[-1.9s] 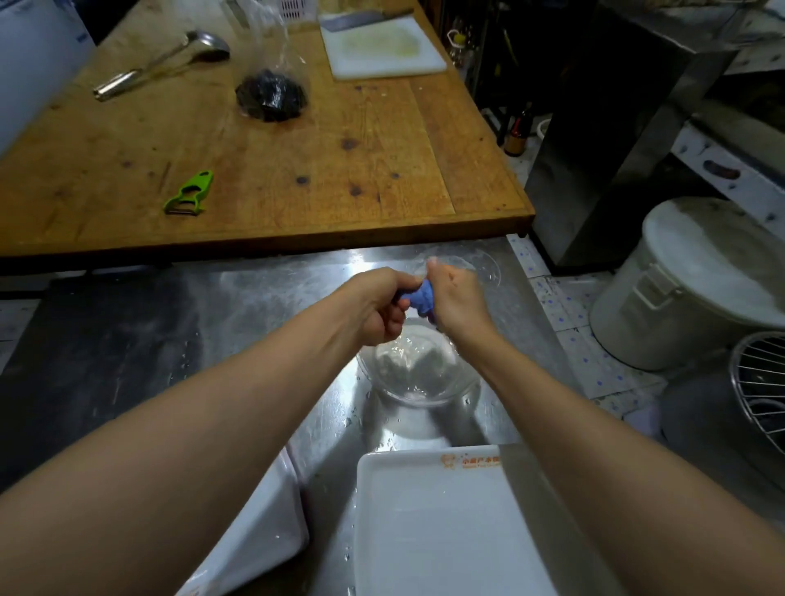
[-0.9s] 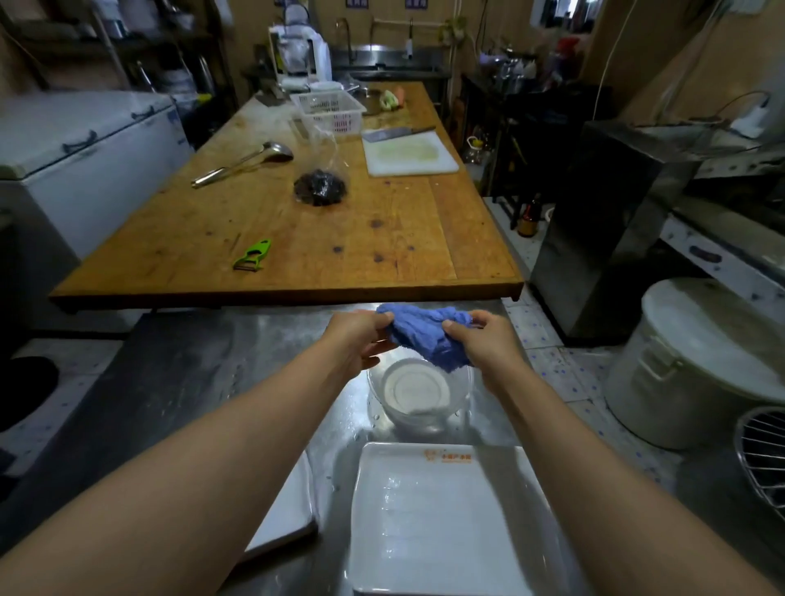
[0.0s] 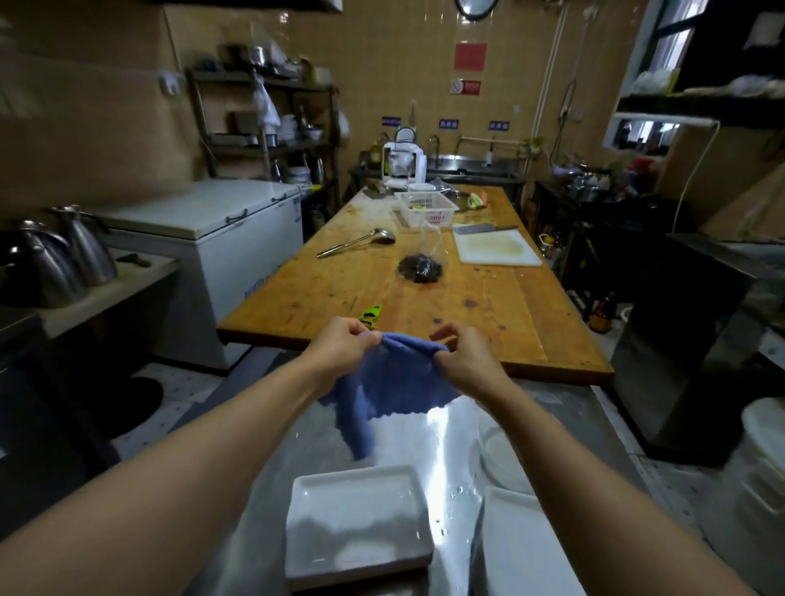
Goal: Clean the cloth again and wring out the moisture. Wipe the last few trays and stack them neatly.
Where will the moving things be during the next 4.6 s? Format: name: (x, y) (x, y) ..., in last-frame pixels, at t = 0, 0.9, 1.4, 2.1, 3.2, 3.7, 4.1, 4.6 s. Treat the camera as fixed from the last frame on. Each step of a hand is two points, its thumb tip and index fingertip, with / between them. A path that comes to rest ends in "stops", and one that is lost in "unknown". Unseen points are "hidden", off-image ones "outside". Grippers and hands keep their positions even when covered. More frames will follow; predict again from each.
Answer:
blue cloth: (390, 383) (276, 407) (337, 475) (368, 514) (321, 530) (326, 489) (395, 476) (388, 537)
left hand: (381, 331)/(376, 345) (262, 365)/(272, 352) (308, 454)/(317, 434) (294, 527)/(288, 502) (281, 545)/(301, 502) (293, 533)/(301, 510) (287, 549)/(300, 518) (282, 546)/(300, 512)
right hand: (443, 349)/(430, 339) (290, 401)/(319, 361) (349, 439)/(351, 444) (376, 514)/(386, 503) (300, 572)/(293, 553) (304, 514)/(306, 492) (386, 491)/(388, 475) (386, 568)/(382, 550)

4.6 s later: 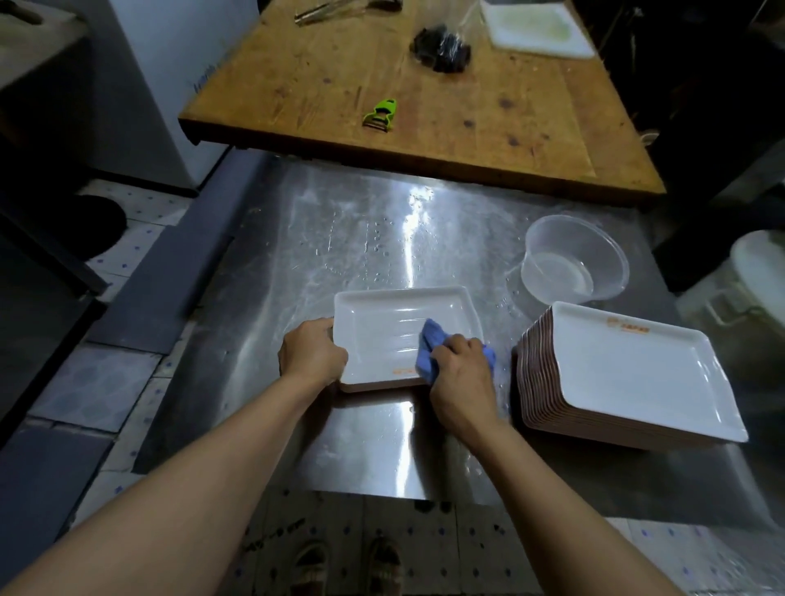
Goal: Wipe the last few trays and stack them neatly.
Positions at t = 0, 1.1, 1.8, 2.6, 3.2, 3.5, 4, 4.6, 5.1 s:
blue cloth: (442, 348) (393, 358) (487, 334) (554, 306) (527, 191) (491, 136) (554, 150) (542, 246) (637, 229)
white tray with red underside: (407, 334) (410, 333) (403, 330) (433, 320) (464, 321) (472, 336) (491, 267) (468, 164) (511, 229)
left hand: (332, 356)/(343, 327) (331, 357)/(342, 321) (423, 377)/(413, 357) (424, 311)/(417, 305) (435, 272)/(432, 285) (457, 252)/(438, 269) (431, 216)/(429, 235) (412, 141)/(419, 145) (378, 26)/(459, 147)
right hand: (443, 373)/(434, 358) (397, 385)/(381, 369) (507, 362)/(493, 364) (569, 327)/(542, 297) (563, 199)/(546, 172) (483, 152)/(484, 85) (594, 123)/(593, 77) (563, 238)/(594, 177) (639, 225)/(628, 171)

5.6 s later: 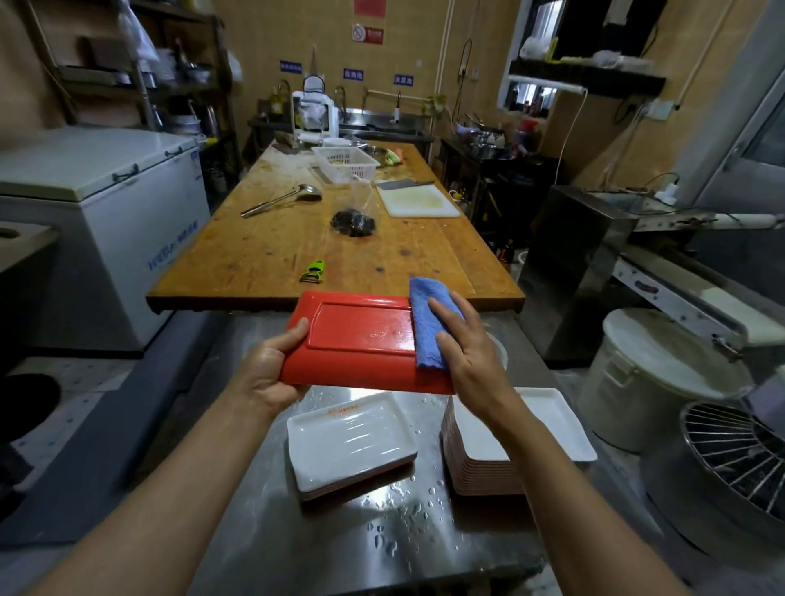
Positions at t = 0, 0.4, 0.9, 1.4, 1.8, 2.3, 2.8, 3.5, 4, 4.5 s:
blue cloth: (430, 320) (410, 343) (337, 312) (418, 332) (430, 390) (517, 406) (615, 452) (616, 490) (606, 490) (608, 410)
white tray with red underside: (368, 342) (363, 330) (368, 336) (349, 343) (334, 332) (427, 361) (513, 420) (517, 426) stops
left hand: (315, 323)/(323, 323) (317, 309)/(331, 315) (310, 308)/(338, 315) (294, 329)/(306, 329) (273, 326)/(280, 328) (385, 386)/(392, 378) (488, 426)/(491, 435) (460, 410)/(456, 395) (450, 410)/(439, 385) (446, 419)/(449, 399)
right hand: (439, 327)/(430, 299) (393, 369)/(391, 331) (330, 327)/(322, 284) (420, 345)/(427, 310) (441, 379)/(433, 370) (534, 355)/(507, 385) (587, 413)/(591, 431) (603, 458)/(616, 464) (595, 470)/(602, 474) (613, 402)/(608, 395)

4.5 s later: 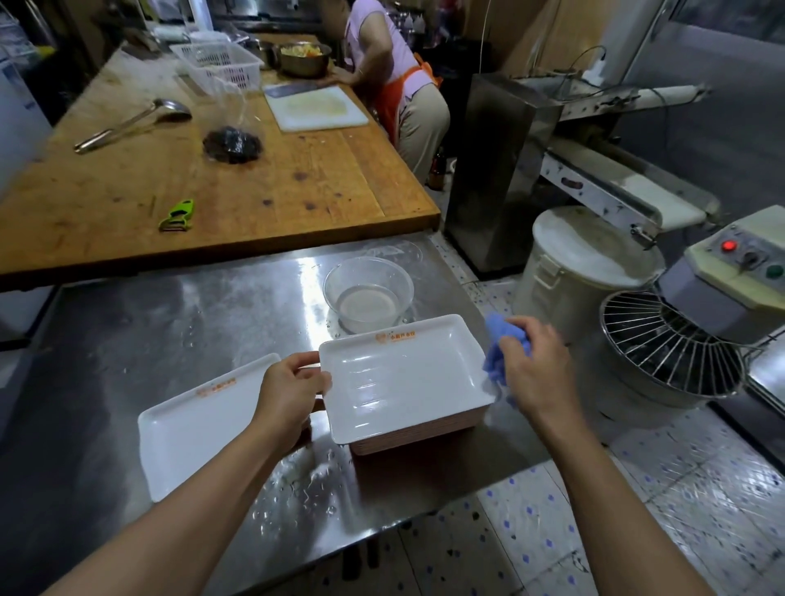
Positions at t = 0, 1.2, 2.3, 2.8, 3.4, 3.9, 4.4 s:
blue cloth: (502, 344) (389, 360) (438, 352) (325, 356) (273, 397) (173, 409) (175, 451)
white tray with red underside: (208, 425) (208, 425) (208, 425) (228, 419) (218, 424) (221, 420) (224, 420)
left hand: (325, 384)/(329, 358) (338, 362)/(343, 333) (343, 362)/(336, 340) (207, 405)/(180, 387) (147, 478)/(153, 432) stops
right hand: (506, 335)/(502, 326) (398, 376)/(378, 349) (454, 366)/(436, 351) (339, 372)/(321, 357) (271, 409)/(269, 377) (158, 437)/(151, 370) (177, 469)/(156, 447)

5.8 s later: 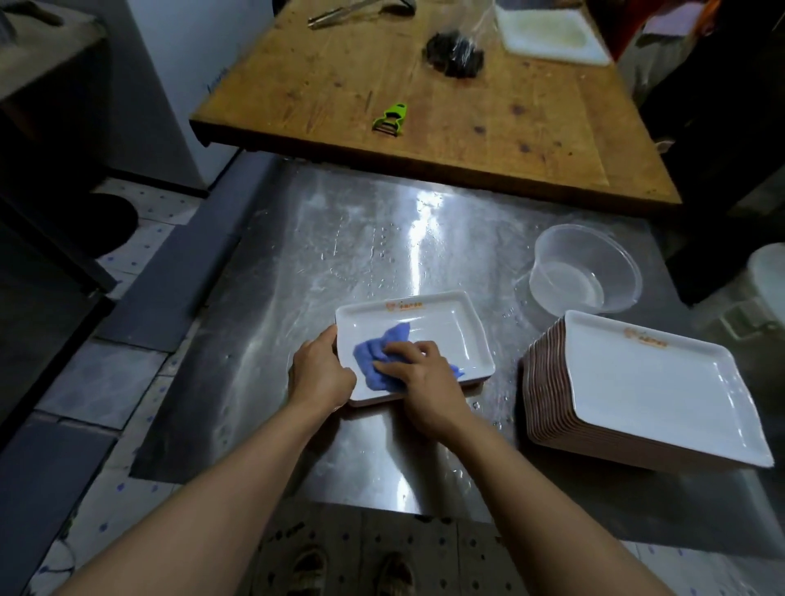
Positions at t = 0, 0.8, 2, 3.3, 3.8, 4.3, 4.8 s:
blue cloth: (384, 358) (492, 350) (603, 294) (592, 228) (642, 309) (690, 274) (655, 286)
white tray with red underside: (413, 345) (413, 345) (497, 318) (519, 269) (549, 263) (573, 292) (521, 253)
left hand: (342, 367)/(349, 331) (428, 385)/(424, 373) (442, 292)/(449, 307) (435, 228)/(443, 232) (473, 207)/(491, 209) (461, 194)/(485, 203) (419, 205)/(434, 206)
right hand: (399, 377)/(374, 359) (510, 372)/(498, 354) (631, 312)/(605, 274) (598, 220)/(646, 157) (630, 275)/(645, 250) (682, 245)/(672, 214) (634, 322)/(632, 249)

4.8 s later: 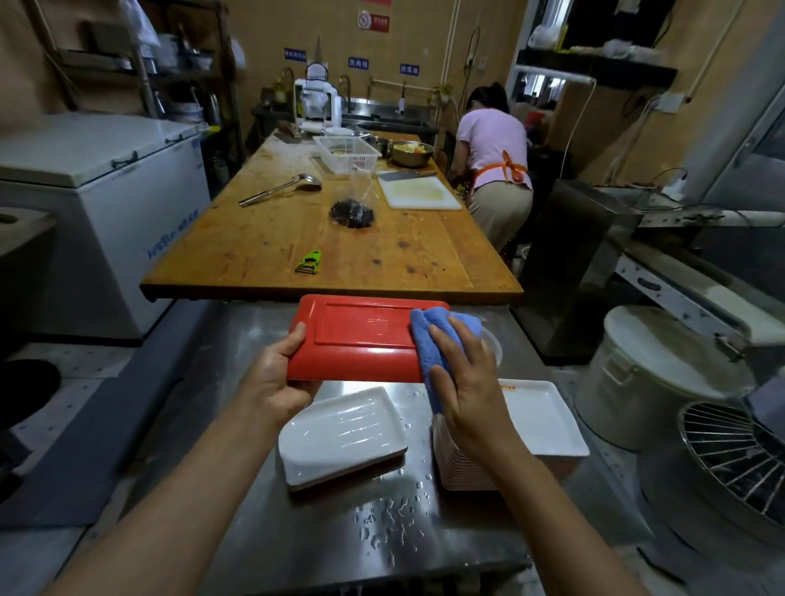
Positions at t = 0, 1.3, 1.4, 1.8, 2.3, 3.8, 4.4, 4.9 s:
blue cloth: (439, 344) (485, 341) (497, 347) (560, 393) (620, 439) (578, 408) (438, 393) (383, 398)
white tray with red underside: (368, 339) (398, 346) (407, 346) (455, 343) (539, 415) (505, 412) stops
white tray with red underside: (342, 436) (342, 436) (342, 436) (342, 436) (342, 436) (342, 436) (337, 425) (328, 422)
left hand: (313, 323)/(322, 322) (341, 336)/(354, 332) (348, 338)/(360, 333) (410, 348)/(415, 321) (520, 424)/(522, 434) (418, 414)/(448, 386) (292, 457)/(269, 449) (285, 452)/(272, 450)
right hand: (432, 364)/(427, 327) (489, 326)/(477, 344) (504, 330)/(489, 351) (567, 377)/(561, 395) (584, 398)/(573, 395) (567, 396)/(574, 407) (435, 383)/(434, 392) (384, 399)/(380, 395)

